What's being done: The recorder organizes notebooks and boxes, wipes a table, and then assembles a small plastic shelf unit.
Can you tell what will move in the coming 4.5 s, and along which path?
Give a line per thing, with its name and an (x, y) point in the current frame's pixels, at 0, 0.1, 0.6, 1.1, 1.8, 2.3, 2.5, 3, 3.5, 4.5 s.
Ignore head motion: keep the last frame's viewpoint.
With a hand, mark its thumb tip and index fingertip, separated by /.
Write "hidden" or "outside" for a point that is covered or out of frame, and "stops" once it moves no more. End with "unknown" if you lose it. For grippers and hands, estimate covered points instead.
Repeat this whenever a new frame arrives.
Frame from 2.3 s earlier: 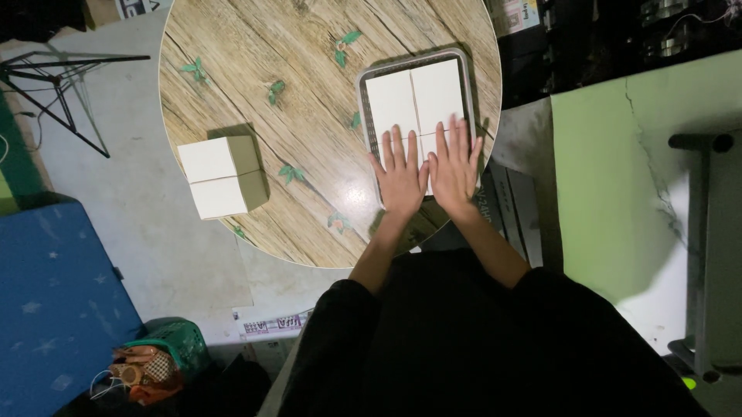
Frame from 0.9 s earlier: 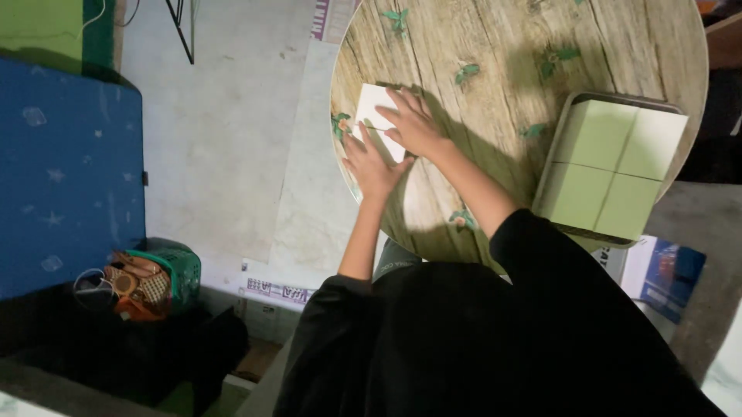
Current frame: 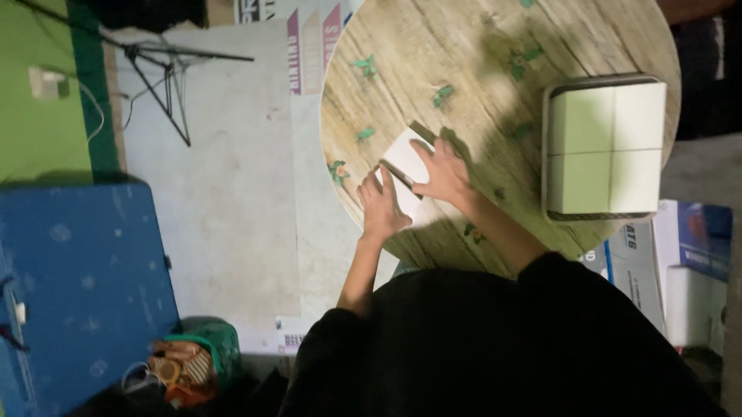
white cardboard box: (413, 156) (433, 157) (665, 146) (720, 133) (698, 137) (647, 140) (647, 140) (652, 114) (669, 109) (670, 124)
white cardboard box: (394, 195) (409, 192) (570, 159) (634, 138) (632, 143) (617, 144) (617, 144) (613, 117) (626, 113) (622, 122)
gray basket packed with white boxes: (603, 149) (603, 149) (603, 149) (603, 149) (603, 149) (604, 148) (607, 147) (600, 127) (609, 123) (600, 148)
left hand: (409, 221)/(380, 165) (422, 222)/(398, 163) (557, 203)/(581, 118) (628, 192)/(681, 112) (628, 188)/(689, 109) (594, 174)/(536, 154) (584, 176)/(546, 160) (558, 155)/(542, 150) (570, 154)/(559, 137) (664, 247)/(663, 227)
right hand: (416, 187)/(413, 140) (436, 192)/(437, 144) (627, 181)/(682, 136) (672, 163)/(741, 123) (682, 156)/(723, 126) (680, 179)/(647, 172) (678, 182)/(639, 172) (676, 160)/(654, 152) (684, 154)/(664, 145) (674, 243)/(710, 223)

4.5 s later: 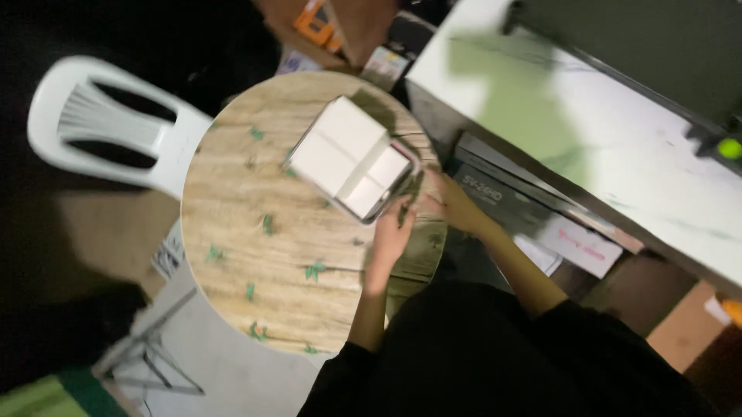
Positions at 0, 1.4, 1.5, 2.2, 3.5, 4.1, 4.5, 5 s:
left hand: (413, 208)/(408, 194) outside outside outside (562, 4)/outside outside outside outside
right hand: (424, 195)/(428, 165) outside outside outside outside outside outside outside

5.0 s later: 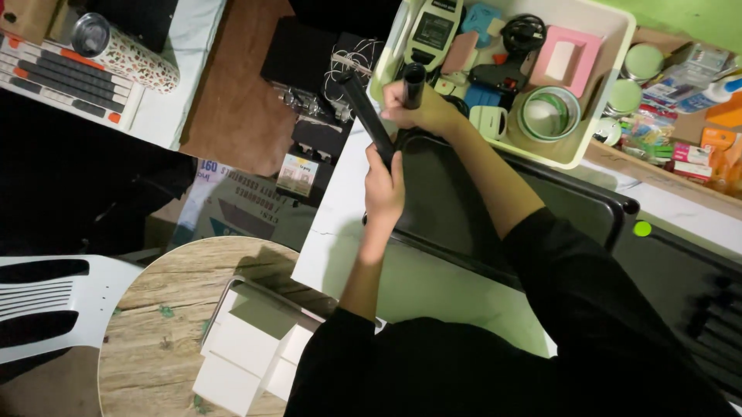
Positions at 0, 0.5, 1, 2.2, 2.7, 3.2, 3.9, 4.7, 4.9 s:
black plastic tube: (368, 118) (364, 128) (353, 178) (358, 220) (361, 214) (360, 211) (369, 227) stops
left hand: (397, 153)/(382, 140) (397, 153)/(381, 140) (376, 205)/(369, 195) (377, 224)/(370, 210) (377, 222)/(375, 214) (378, 218)/(375, 209) (554, 319)/(558, 316) (715, 384)/outside (713, 386)/(729, 368)
right hand: (383, 119)/(404, 115) (391, 94)/(397, 100) (395, 176)/(409, 156) (339, 233)/(358, 227) (340, 213)/(360, 216) (340, 220)/(358, 217) (610, 322)/(625, 303) outside outside

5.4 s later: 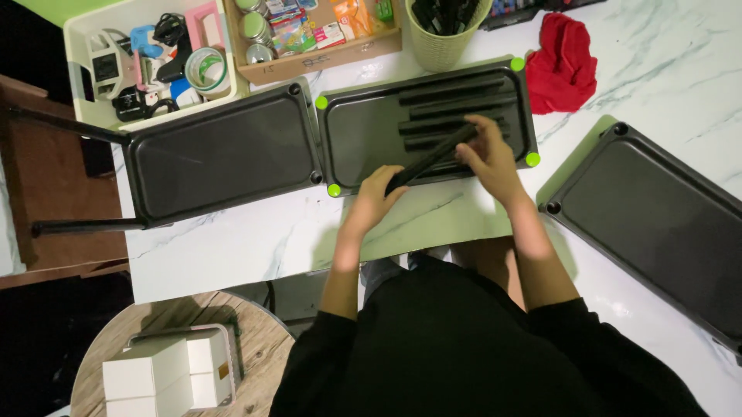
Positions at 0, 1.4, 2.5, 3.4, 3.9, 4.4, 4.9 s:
black plastic tube: (435, 155) (228, 158) (292, 53) (295, 69) (293, 66) (293, 67) (287, 67)
black plastic tube: (431, 168) (221, 172) (271, 79) (257, 79) stops
left hand: (408, 189)/(402, 169) (252, 214)/(243, 207) (276, 115)/(272, 98) (271, 108)/(272, 96) (273, 111)/(272, 96) (273, 110)/(272, 96) (273, 113)/(273, 106)
right hand: (459, 152)/(467, 124) (249, 205)/(220, 191) (274, 54)/(286, 62) (279, 67)/(289, 78) (281, 76)/(294, 82) (280, 72)/(293, 83) (277, 68)/(285, 73)

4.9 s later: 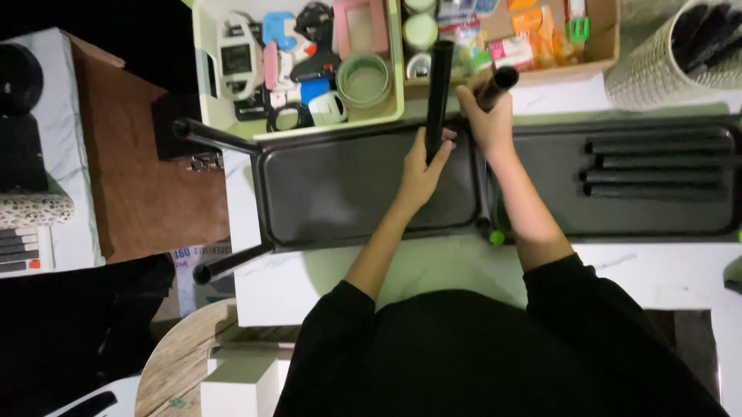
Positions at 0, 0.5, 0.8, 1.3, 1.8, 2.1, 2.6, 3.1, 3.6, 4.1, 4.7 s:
black plastic tube: (438, 102) (537, 219) (540, 220) (506, 237) (501, 240) (502, 237) (522, 242) stops
black plastic shelf tray: (734, 276) (734, 276) (734, 276) (734, 276) (734, 276) (734, 276) (734, 276) (734, 276) (734, 276) outside outside
left hand: (448, 144)/(445, 133) (492, 238)/(491, 218) (487, 240)/(487, 215) (483, 242)/(484, 218) (484, 237)/(482, 221) (479, 233)/(485, 215) (489, 260)/(472, 243) (618, 240)/(627, 229) (701, 261)/(723, 248) outside outside
right hand: (463, 90)/(472, 98) (511, 225)/(522, 228) (519, 208)/(536, 228) (473, 248)/(504, 237) (478, 216)/(486, 230) (482, 209)/(487, 226) (506, 244)/(522, 215) (666, 211)/(675, 176) (740, 273)/outside outside outside

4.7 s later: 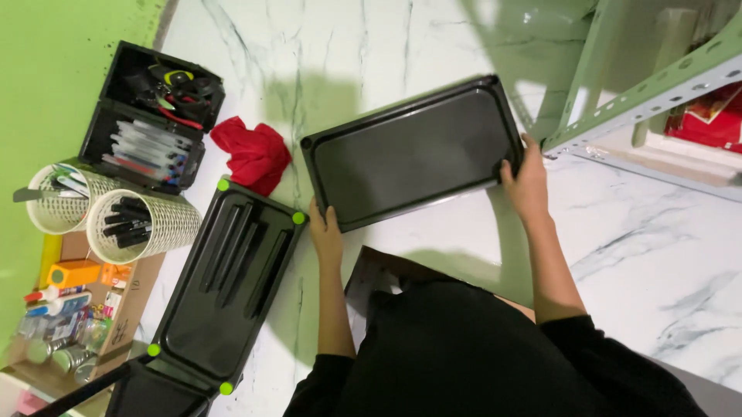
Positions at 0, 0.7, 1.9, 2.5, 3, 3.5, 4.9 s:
black plastic shelf tray: (413, 153) (341, 163) (45, 411) (73, 366) (102, 359) (123, 354) (126, 343)
left hand: (330, 206)/(316, 192) (213, 309)/(195, 287) outside outside outside outside outside
right hand: (506, 163)/(526, 137) (442, 177)/(430, 160) outside outside outside outside outside

